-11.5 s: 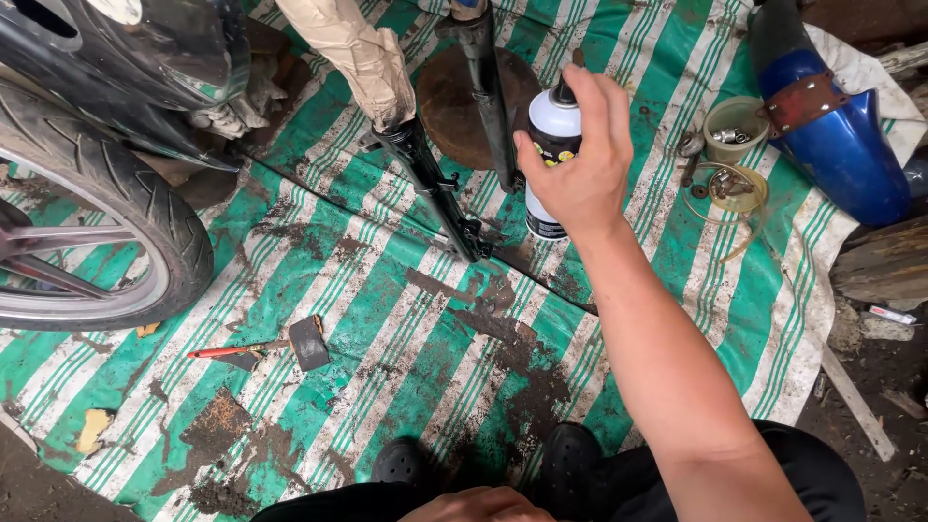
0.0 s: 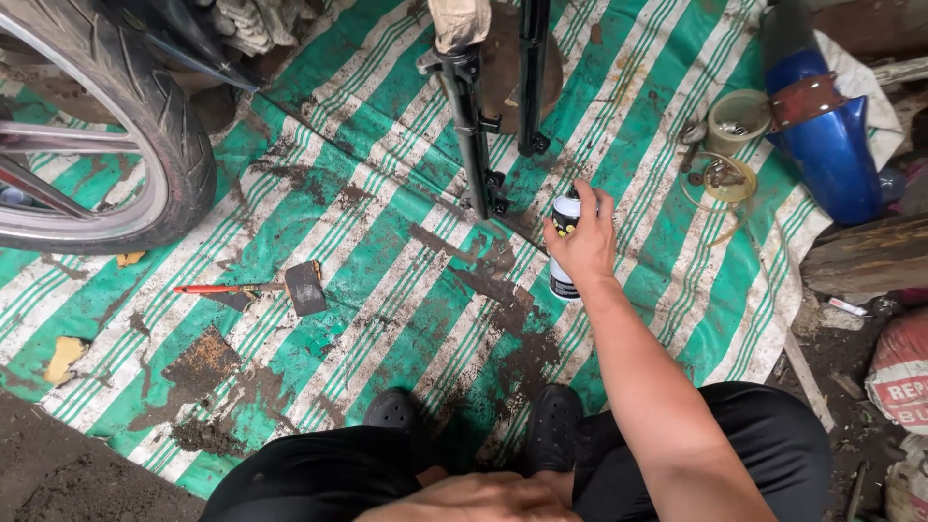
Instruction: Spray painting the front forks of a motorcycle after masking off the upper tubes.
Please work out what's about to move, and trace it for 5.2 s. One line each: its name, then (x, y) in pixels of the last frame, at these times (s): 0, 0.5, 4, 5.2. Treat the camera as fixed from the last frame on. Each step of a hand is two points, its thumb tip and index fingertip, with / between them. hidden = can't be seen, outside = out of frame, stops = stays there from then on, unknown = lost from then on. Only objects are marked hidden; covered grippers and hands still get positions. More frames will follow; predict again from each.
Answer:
white and black spray paint can: (566, 246) (574, 250) (593, 273) (601, 267)
motorcycle front fork assembly: (497, 99) (497, 99) (541, 113) (531, 85)
left hand: outside/(570, 521) (514, 521)/(570, 516) outside/(410, 508) outside/(508, 449)
right hand: (551, 223)/(579, 182) (546, 234)/(588, 180) (571, 241)/(608, 202) (583, 236)/(624, 200)

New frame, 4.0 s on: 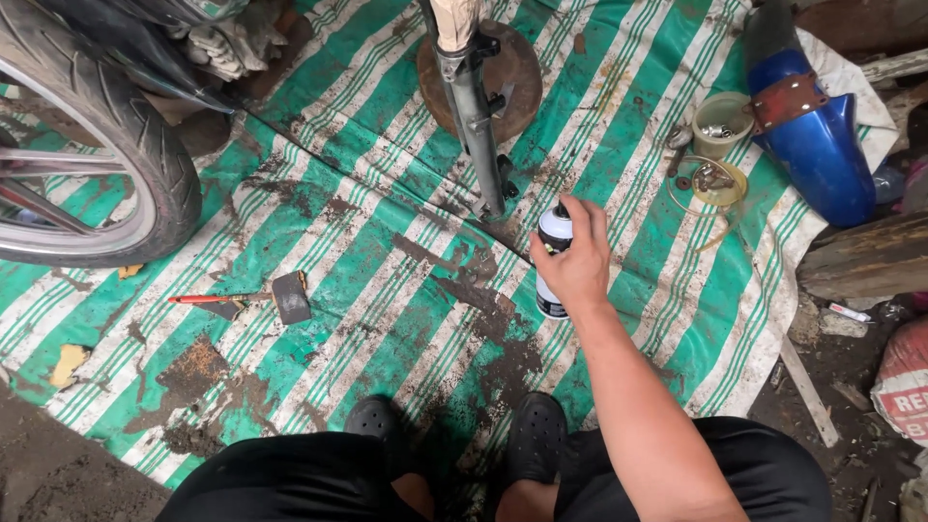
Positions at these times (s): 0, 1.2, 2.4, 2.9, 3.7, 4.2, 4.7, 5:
white and black spray paint can: (554, 261) (563, 256) (549, 171) (545, 175) (545, 211) (542, 238) (553, 251) (562, 248)
motorcycle front fork assembly: (470, 109) (474, 81) stops
left hand: outside/(298, 411) (483, 501)/(477, 430) (484, 501)/(487, 434) (489, 506)/(494, 437) (484, 468)/(495, 441) stops
right hand: (534, 233)/(562, 193) (545, 227)/(578, 191) (524, 138)/(570, 68) (521, 141)/(561, 73) (526, 180)/(561, 130) (526, 209)/(551, 164) (537, 220)/(562, 180) (548, 222)/(580, 184)

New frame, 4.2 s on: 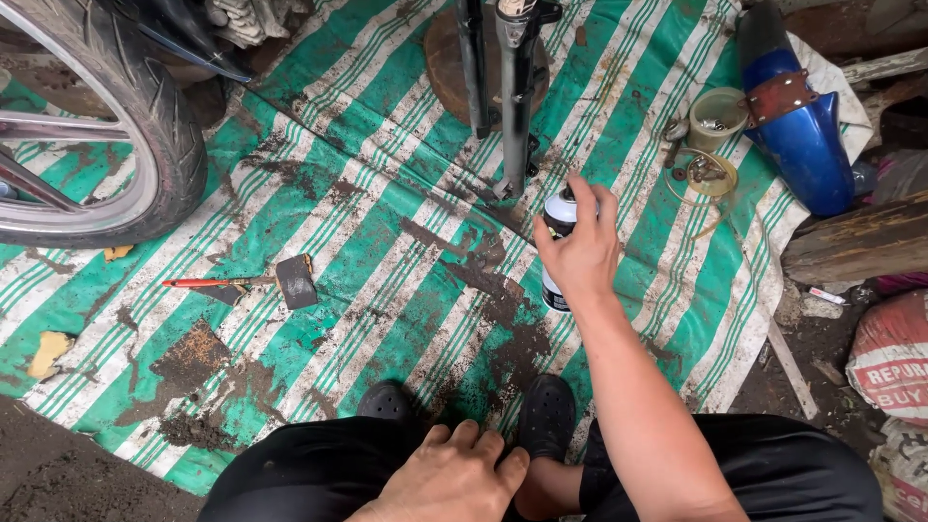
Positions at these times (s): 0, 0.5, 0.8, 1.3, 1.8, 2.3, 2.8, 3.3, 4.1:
white and black spray paint can: (558, 249) (564, 262) (573, 260) (559, 285) (558, 287) (541, 234) (524, 201) (511, 218) (522, 226)
left hand: (500, 483)/(508, 455) (503, 482)/(511, 454) (502, 481)/(511, 455) (499, 514)/(512, 455) outside/(507, 452) (582, 481)/(574, 471) (520, 490)/(516, 480) (453, 457)/(460, 408) (434, 453)/(450, 400)
right hand: (542, 220)/(574, 176) (549, 230)/(579, 193) (559, 233)/(596, 199) (544, 254)/(570, 221) (542, 259)/(574, 226) (521, 223)/(566, 172) (504, 181)/(554, 113) (493, 206)/(533, 158) (510, 210)/(556, 169)

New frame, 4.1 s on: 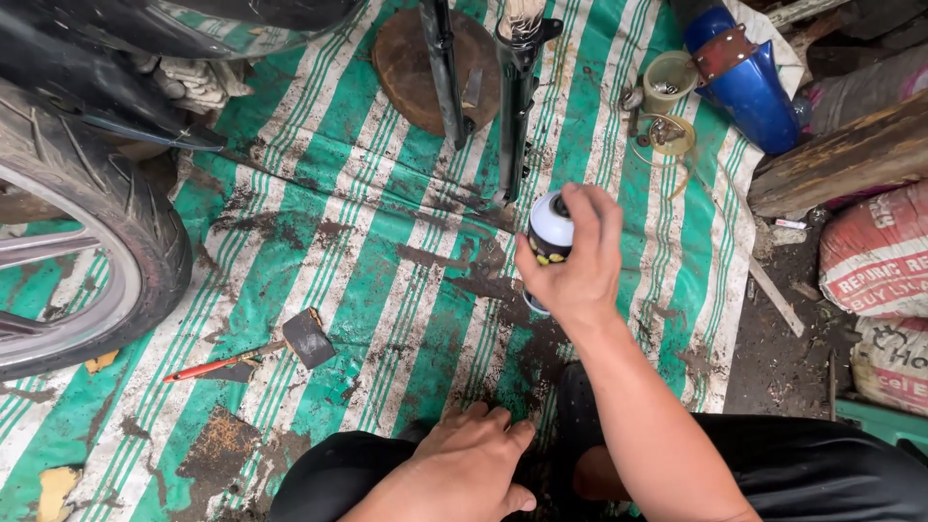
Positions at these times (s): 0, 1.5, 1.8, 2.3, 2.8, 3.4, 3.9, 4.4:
white and black spray paint can: (547, 249) (543, 301) (535, 271) (478, 176) (450, 137) (457, 140) (465, 120) (477, 135)
left hand: (522, 499)/(517, 438) (523, 493)/(519, 429) (518, 492)/(513, 434) (514, 496)/(505, 439) (489, 452)/(501, 436) stops
right hand: (526, 235)/(570, 188) (527, 280)/(552, 241) (519, 257)/(551, 214) (455, 159)/(495, 99) (427, 116)/(455, 44) (439, 118)/(465, 50) (444, 97)/(475, 21) (458, 114)/(487, 49)

